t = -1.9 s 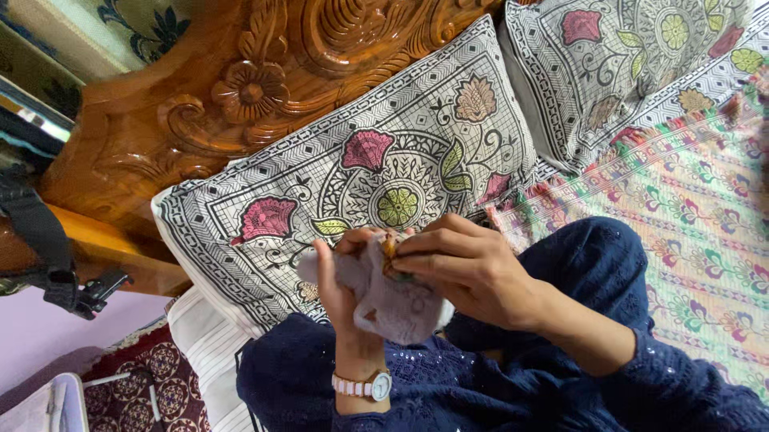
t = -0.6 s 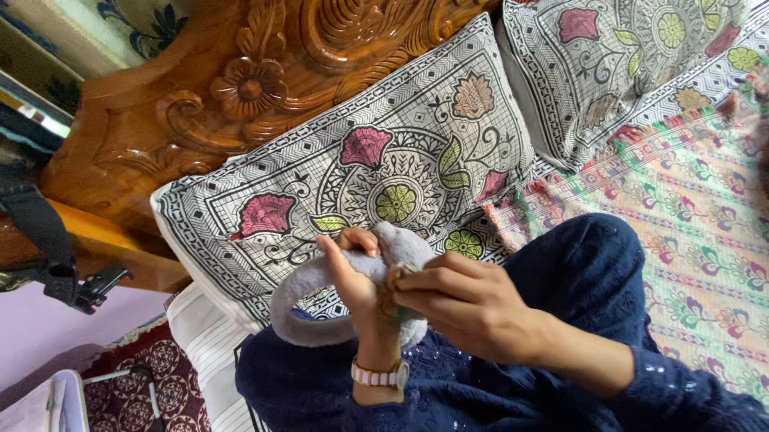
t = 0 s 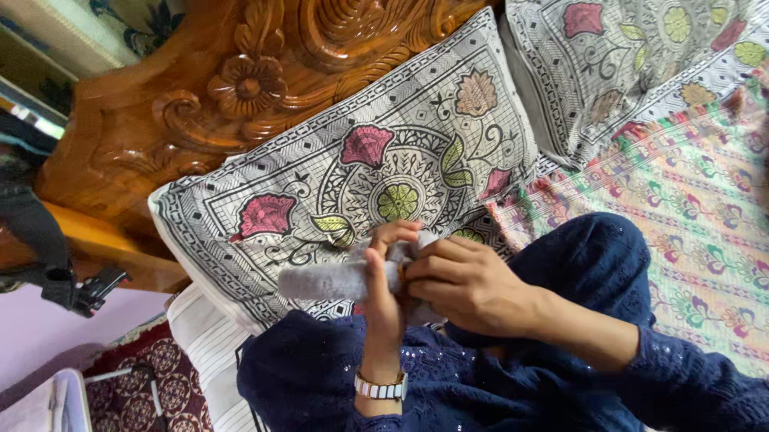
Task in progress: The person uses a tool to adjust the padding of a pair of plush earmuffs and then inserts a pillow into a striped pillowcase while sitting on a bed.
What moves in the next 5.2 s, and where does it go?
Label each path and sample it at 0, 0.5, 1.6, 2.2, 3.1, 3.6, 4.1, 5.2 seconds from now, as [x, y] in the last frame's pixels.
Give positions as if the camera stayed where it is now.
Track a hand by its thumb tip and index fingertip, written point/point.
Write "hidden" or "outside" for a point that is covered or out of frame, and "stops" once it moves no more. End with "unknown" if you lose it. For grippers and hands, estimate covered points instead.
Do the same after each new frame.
grey plush earmuffs: [361, 276] [367, 276] [392, 279] [391, 271] [377, 256] [374, 256] [374, 248] [384, 245]
small yellow-green cloth: [405, 276] [403, 263] [433, 252] [430, 229] [424, 225] [423, 254] [410, 330] [467, 241]
left hand: [363, 251]/[411, 241] [381, 249]/[408, 214] [317, 268]/[341, 247] [297, 260]/[320, 233] [355, 288]/[380, 248] [365, 294]/[372, 252] [378, 287]/[372, 249] [387, 288]/[407, 244]
right hand: [433, 299]/[417, 282] [441, 273]/[418, 261] [455, 286]/[443, 272] [451, 325]/[441, 231] [449, 264]/[433, 243] [451, 289]/[433, 272] [451, 337]/[444, 332] [465, 263]/[459, 226]

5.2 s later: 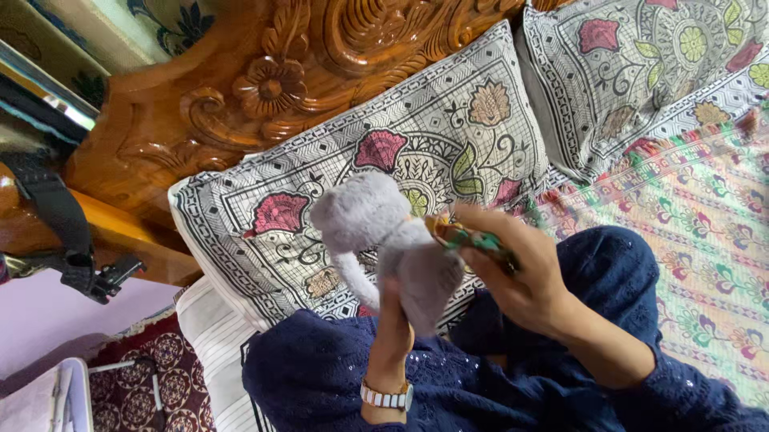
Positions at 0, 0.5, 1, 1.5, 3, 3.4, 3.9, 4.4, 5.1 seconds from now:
grey plush earmuffs: [387, 242] [376, 247] [368, 251] [374, 262] [360, 247] [372, 228] [365, 225] [369, 211] [404, 169]
small yellow-green cloth: [466, 238] [429, 291] [444, 224] [426, 299] [421, 338] [424, 296] [433, 306] [459, 262] [490, 209]
left hand: [389, 283]/[410, 243] [429, 303]/[413, 263] [378, 282]/[387, 249] [342, 264]/[373, 230] [302, 252]/[340, 215] [326, 233]/[358, 199] [312, 230]/[355, 190] [308, 214]/[348, 173] [447, 221]/[456, 179]
right hand: [464, 259]/[459, 222] [451, 311]/[438, 301] [457, 238]/[450, 227] [448, 309]/[439, 300] [434, 333]/[425, 329] [434, 310]/[424, 304] [449, 307]/[440, 300] [448, 276]/[439, 266] [456, 226]/[464, 197]

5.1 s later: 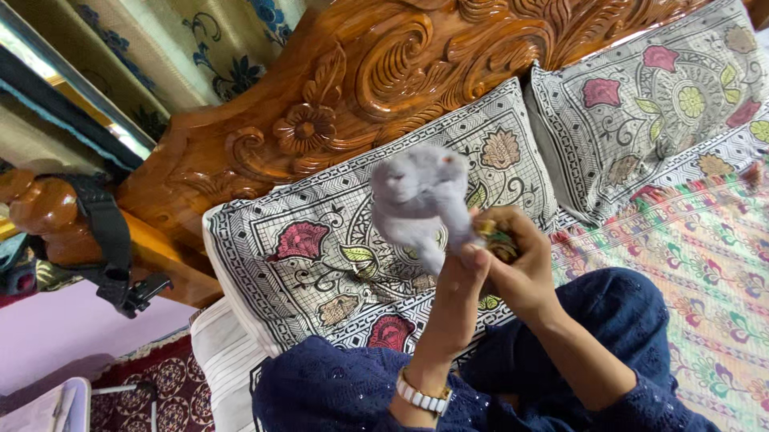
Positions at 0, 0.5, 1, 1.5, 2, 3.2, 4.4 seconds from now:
grey plush earmuffs: [421, 202] [372, 271] [408, 263] [410, 266] [434, 264] [236, 257] [68, 239]
small yellow-green cloth: [495, 240] [456, 314] [455, 333] [473, 295] [488, 262] [292, 198] [281, 193]
left hand: [456, 246]/[466, 213] [378, 236]/[411, 212] [384, 237]/[424, 222] [377, 240]/[411, 233] [470, 269]/[470, 246] [170, 211]/[144, 184] [155, 244]/[131, 222]
right hand: [464, 253]/[472, 229] [470, 309]/[465, 304] [472, 334]/[459, 328] [476, 334]/[465, 330] [465, 256]/[463, 246] [268, 230]/[247, 172] [264, 197]/[256, 188]

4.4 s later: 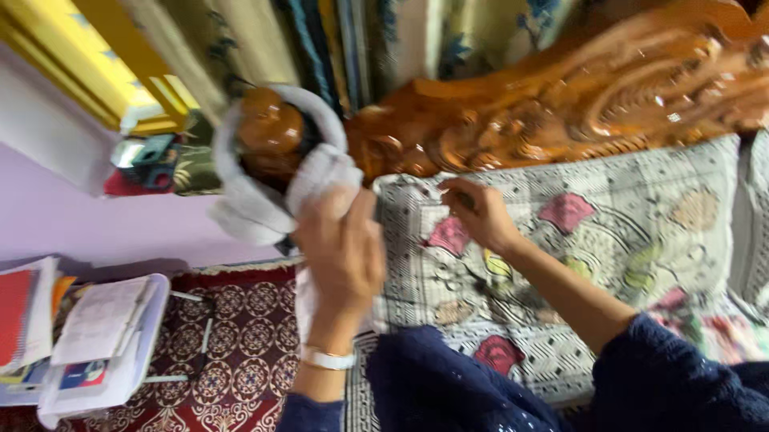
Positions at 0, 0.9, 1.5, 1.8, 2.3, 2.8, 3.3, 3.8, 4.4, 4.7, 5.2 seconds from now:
grey plush earmuffs: [286, 180] [273, 192] stops
small yellow-green cloth: [464, 200] [645, 198] [763, 196] [548, 285] [600, 264] [664, 238] [731, 254] [642, 220] outside outside hidden
floral pillow with striped back: [553, 240] [518, 254] [509, 260] [512, 258] [512, 258] [512, 258] [512, 258] [519, 262] [588, 284] [560, 278] [546, 294]
left hand: [368, 220]/[359, 192] [399, 255]/[347, 238] [389, 259]/[341, 245] [478, 328]/[489, 295] [468, 342]/[472, 338] [514, 296]/[518, 285] [482, 261]/[476, 218] [436, 245]/[422, 189] [441, 278]/[449, 252] [446, 384]/[450, 365] [498, 310]/[474, 292]
right hand: [445, 197]/[440, 184] [659, 222]/[653, 201] [702, 214]/[697, 207] [575, 302]/[556, 283] [554, 304]/[537, 288] [646, 243]/[648, 240] [731, 252]/[721, 251] [637, 219]/[647, 195] outside outside [548, 293]/[536, 282]

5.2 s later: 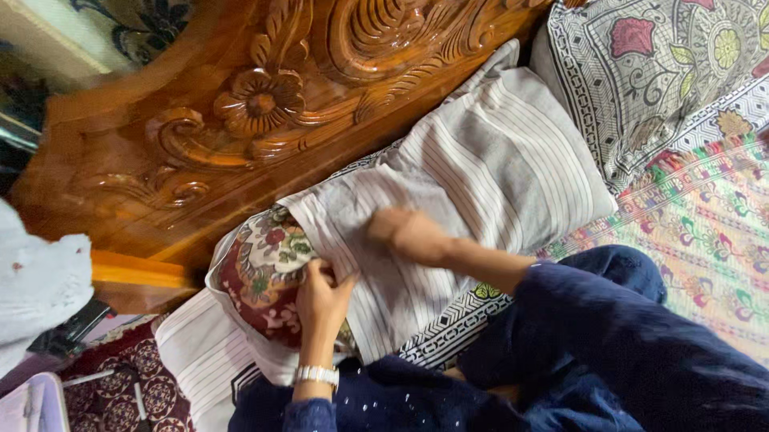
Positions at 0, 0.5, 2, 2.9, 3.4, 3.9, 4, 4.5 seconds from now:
small yellow-green cloth: hidden hidden hidden hidden hidden [266, 293] [270, 292] [287, 287]
floral pillow with striped back: [415, 222] [407, 234] [392, 227] [417, 207] [413, 208] [411, 211] [413, 213] [414, 202]
left hand: [356, 276]/[330, 269] [311, 303]/[301, 297] [290, 239]/[276, 223] [232, 314]/[243, 321] [291, 302]/[295, 312] [296, 314]/[277, 307] [289, 316]/[274, 307] [356, 347]/[346, 336]
right hand: [391, 238]/[376, 233] [476, 163]/[457, 155] [543, 169]/[526, 156] [271, 320]/[241, 307] [323, 295]/[318, 286] [286, 290]/[263, 284] [281, 308]/[264, 298] [307, 296]/[300, 298]

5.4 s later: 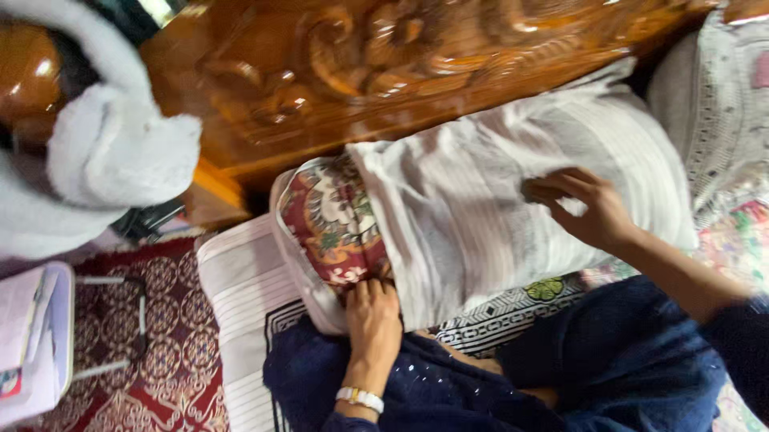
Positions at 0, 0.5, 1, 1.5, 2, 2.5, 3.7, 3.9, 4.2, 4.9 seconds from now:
small yellow-green cloth: [535, 190] [613, 202] [612, 73] [645, 190] [470, 159] [540, 126] [475, 146] [478, 142] [607, 114] [609, 138]
floral pillow with striped back: [481, 204] [497, 203] [481, 218] [457, 199] [447, 207] [441, 205] stops
left hand: [388, 304]/[387, 294] [391, 271]/[378, 260] [324, 138]/[317, 137] [346, 194]/[321, 153] [310, 230]/[259, 215] [332, 215]/[289, 189] [377, 226]/[337, 197] [374, 223]/[335, 195] [381, 218]/[341, 187] [478, 214]/[465, 171]
right hand: [546, 206]/[534, 185] [611, 230]/[615, 191] [614, 83]/[615, 76] [705, 139]/[713, 143] [493, 183]/[460, 161] [552, 161]/[542, 152] [478, 196]/[467, 167] [518, 161]/[503, 148] [669, 122]/[646, 114] [623, 159]/[604, 169]

